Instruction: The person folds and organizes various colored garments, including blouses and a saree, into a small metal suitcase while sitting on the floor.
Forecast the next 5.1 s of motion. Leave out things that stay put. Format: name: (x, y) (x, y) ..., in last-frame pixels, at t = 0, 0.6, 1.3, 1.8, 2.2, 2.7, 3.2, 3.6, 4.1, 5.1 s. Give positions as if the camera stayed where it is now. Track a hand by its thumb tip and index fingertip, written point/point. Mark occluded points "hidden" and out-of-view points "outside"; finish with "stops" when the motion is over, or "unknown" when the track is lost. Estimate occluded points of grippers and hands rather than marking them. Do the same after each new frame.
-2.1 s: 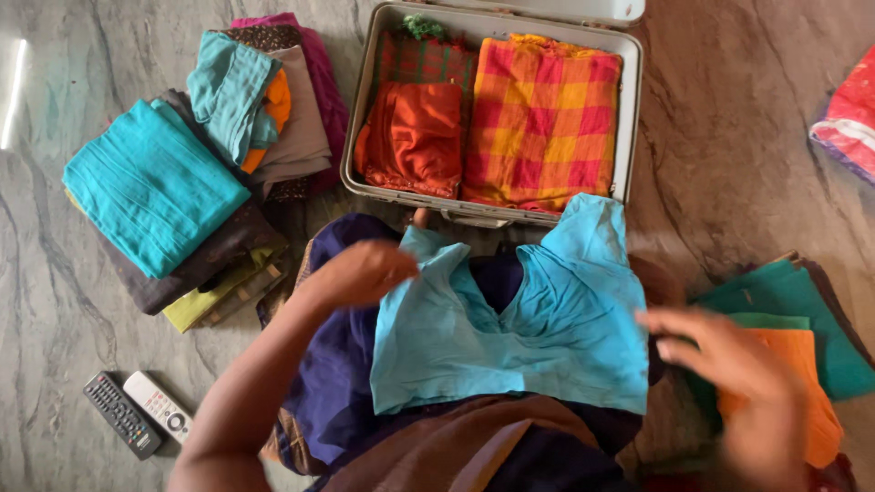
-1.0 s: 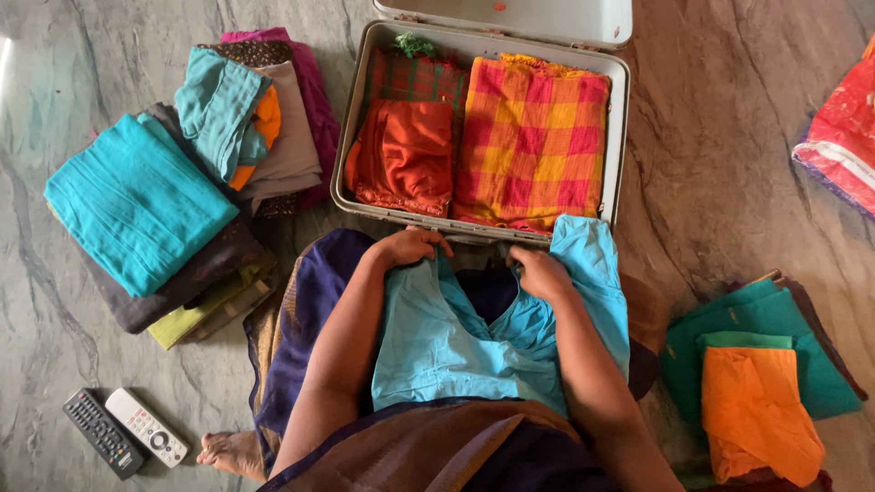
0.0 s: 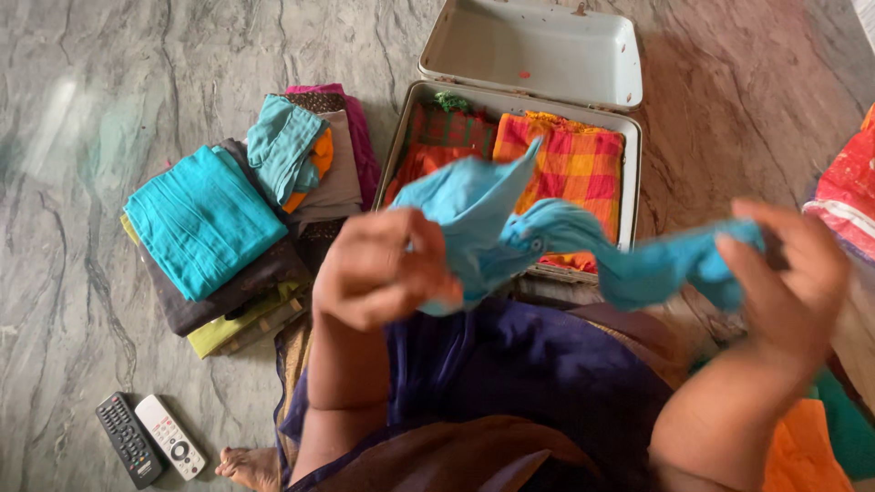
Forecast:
light blue blouse: (526, 235) (502, 303) (502, 316) (496, 318) (508, 329) (570, 294) (553, 271) (565, 292) (595, 259) (571, 264)
left hand: (430, 271)/(449, 265) (512, 241)/(510, 226) (507, 238)/(500, 233) (497, 232)/(492, 222) (532, 267)/(535, 248) (513, 266)/(521, 246) (498, 234)/(505, 228) (483, 218)/(484, 217) (533, 298)/(533, 259) (474, 288)/(482, 272)
right hand: (723, 250)/(738, 224) (537, 283)/(533, 262) (559, 309)/(534, 290) (534, 357)/(538, 354) (543, 272)/(553, 272) (614, 244)/(633, 214) (640, 232)/(634, 238) (652, 243)/(645, 255) (671, 216)/(658, 227) (657, 318)/(637, 331)

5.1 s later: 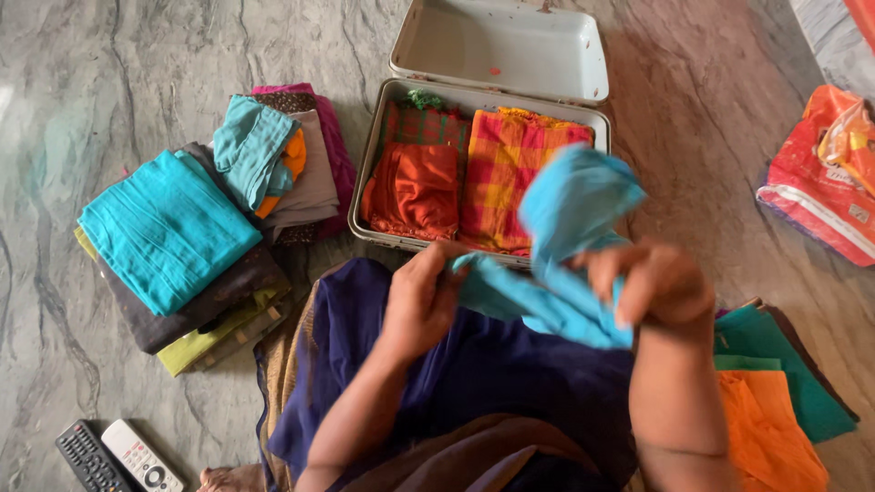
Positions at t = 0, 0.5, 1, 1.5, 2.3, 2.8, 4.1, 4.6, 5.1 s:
light blue blouse: (563, 253) (532, 370) (526, 345) (511, 265) (483, 146) (453, 327) (394, 360) (386, 340) (389, 293)
left hand: (468, 281)/(475, 265) (482, 365)/(486, 356) (444, 332)/(449, 319) (397, 315)/(417, 290) (343, 232)/(316, 151) (329, 304)/(332, 279) (441, 341)/(445, 315) (408, 352)/(413, 334) (388, 314)/(382, 275)
right hand: (650, 300)/(630, 314) (672, 403)/(670, 439) (643, 343)/(627, 361) (635, 285)/(603, 261) (575, 236)/(575, 223) (568, 278)/(562, 258) (450, 438)/(431, 430) (452, 383)/(445, 376) (436, 296)/(439, 262)

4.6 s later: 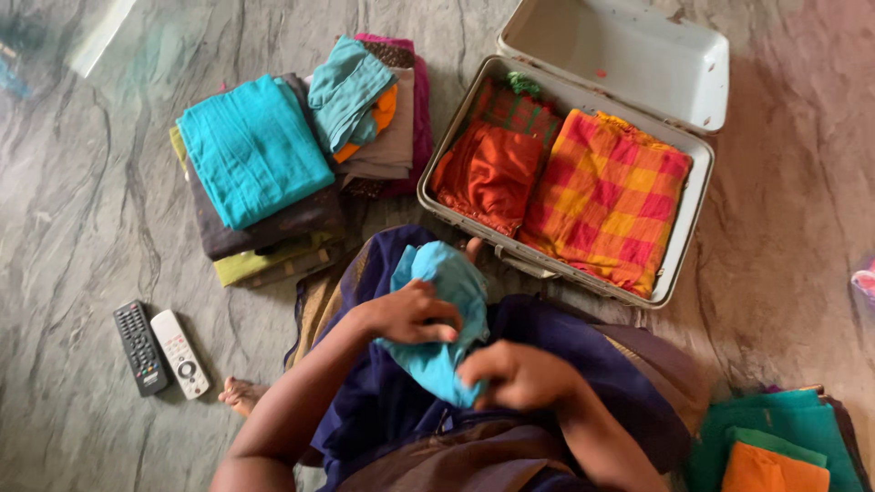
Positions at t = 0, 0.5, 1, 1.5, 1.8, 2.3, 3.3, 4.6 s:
light blue blouse: (440, 321) (450, 268) (527, 247) (549, 48) (525, 75) (540, 91) stops
orange blouse: (774, 473) (774, 473) (774, 473) hidden hidden hidden outside (788, 268)
left hand: (449, 337)/(456, 320) (438, 294)/(440, 254) (501, 195)/(494, 180) (504, 203)/(499, 179) (504, 202)/(498, 176) (506, 208)/(498, 184) (477, 215)/(479, 207) (543, 245)/(568, 259)
right hand: (485, 381)/(479, 371) (488, 290)/(501, 258) (560, 265)/(549, 255) (538, 119)/(562, 93) (487, 142)/(508, 117) (507, 186)/(523, 154) (725, 420)/(794, 438) (694, 310)/(702, 304)

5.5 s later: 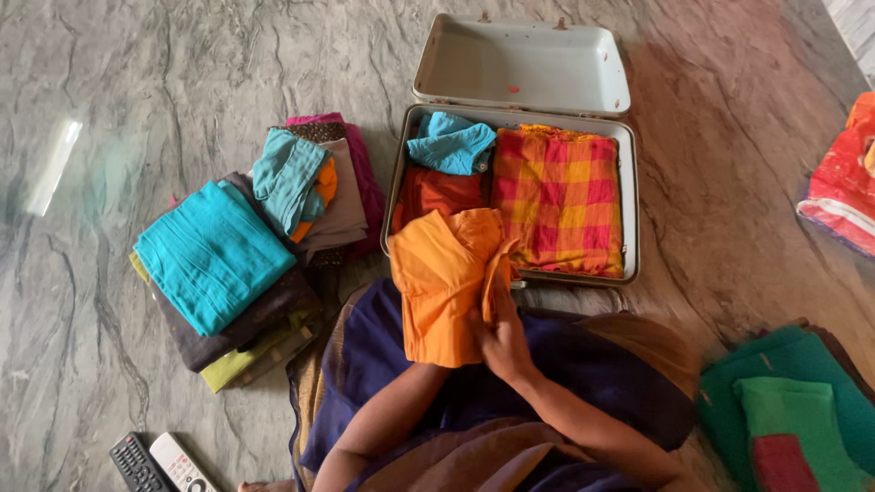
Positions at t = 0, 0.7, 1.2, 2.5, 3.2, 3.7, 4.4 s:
orange blouse: (448, 284) (508, 269) (533, 213) (469, 276) (467, 292) (448, 283) (580, 199)
left hand: (440, 273)/(461, 258) (425, 271)/(391, 229) (405, 244)/(351, 203) (441, 284)/(444, 275) (442, 296)/(447, 274) (431, 283)/(447, 270) (472, 285)/(473, 266)
right hand: (470, 312)/(496, 267) (628, 251)/(600, 227) (698, 225)/(676, 191) (449, 314)/(452, 290) (522, 286)/(496, 282) (462, 353)/(471, 292) (575, 247)/(580, 217)

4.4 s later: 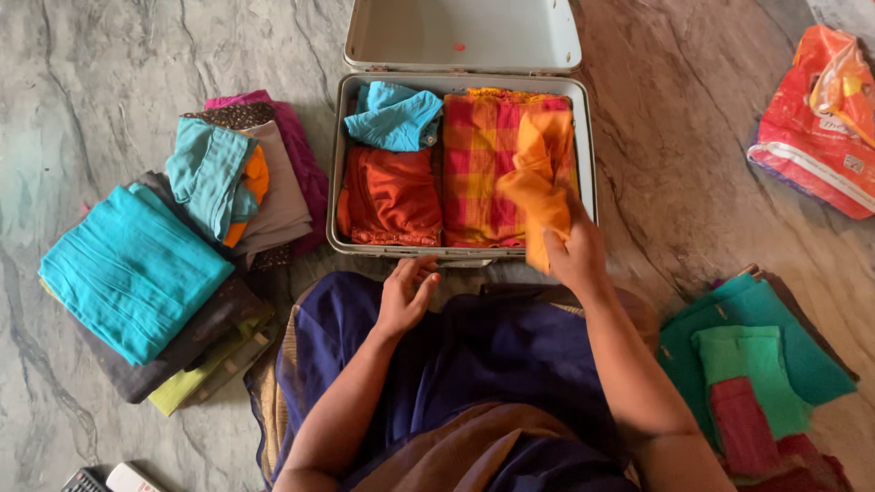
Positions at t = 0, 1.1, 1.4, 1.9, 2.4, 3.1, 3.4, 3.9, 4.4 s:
orange blouse: (540, 189) (502, 211) (491, 217) (501, 213) stops
green blouse: (752, 369) (752, 369) (752, 369) (752, 369) (748, 360) (757, 289) (465, 232) (407, 232) (410, 242)
small maroon folded cloth: (742, 424) (742, 424) (742, 424) (742, 424) (742, 424) (764, 333) (536, 248) (451, 256) (460, 275)
left hand: (438, 280)/(437, 259) (468, 238)/(466, 232) (480, 254)/(458, 249) (481, 251)/(460, 241) (475, 248)/(460, 241) (458, 235)/(458, 230) (438, 225)/(465, 221) (408, 222)/(435, 215) (422, 229)/(446, 224)
right hand: (541, 231)/(544, 199) (489, 250)/(503, 244) (496, 274)/(506, 259) (511, 263)/(508, 240) (684, 359)/(758, 364) (738, 326)/(758, 314) (514, 282)/(523, 236) (479, 281)/(465, 246) (473, 296)/(459, 257)

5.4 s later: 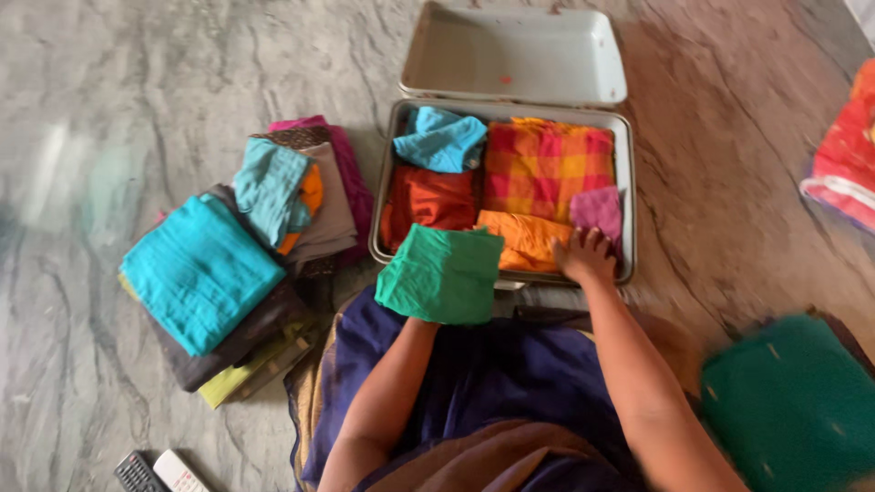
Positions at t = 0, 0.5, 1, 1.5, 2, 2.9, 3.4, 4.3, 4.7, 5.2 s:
green blouse: (442, 273) (457, 285) (454, 300) (482, 299) (499, 307) (536, 282) (520, 303) (541, 267) (526, 269) (522, 278)
left hand: (440, 244)/(454, 240) (467, 249)/(483, 241) (462, 279)/(485, 272) (477, 265)/(491, 284) (498, 293)/(497, 262) (537, 333)/(549, 312) (515, 294)/(483, 263) (540, 327)/(557, 298) (522, 302)/(506, 259) (478, 260)/(478, 249)
right hand: (555, 238)/(580, 225) (504, 273)/(512, 246) (481, 301)/(491, 274) (515, 294)/(510, 285) (483, 313)/(500, 265) (585, 280)/(573, 260) (554, 296)/(532, 268) (559, 287)/(543, 272) (535, 294)/(535, 271) (531, 304)/(527, 273)

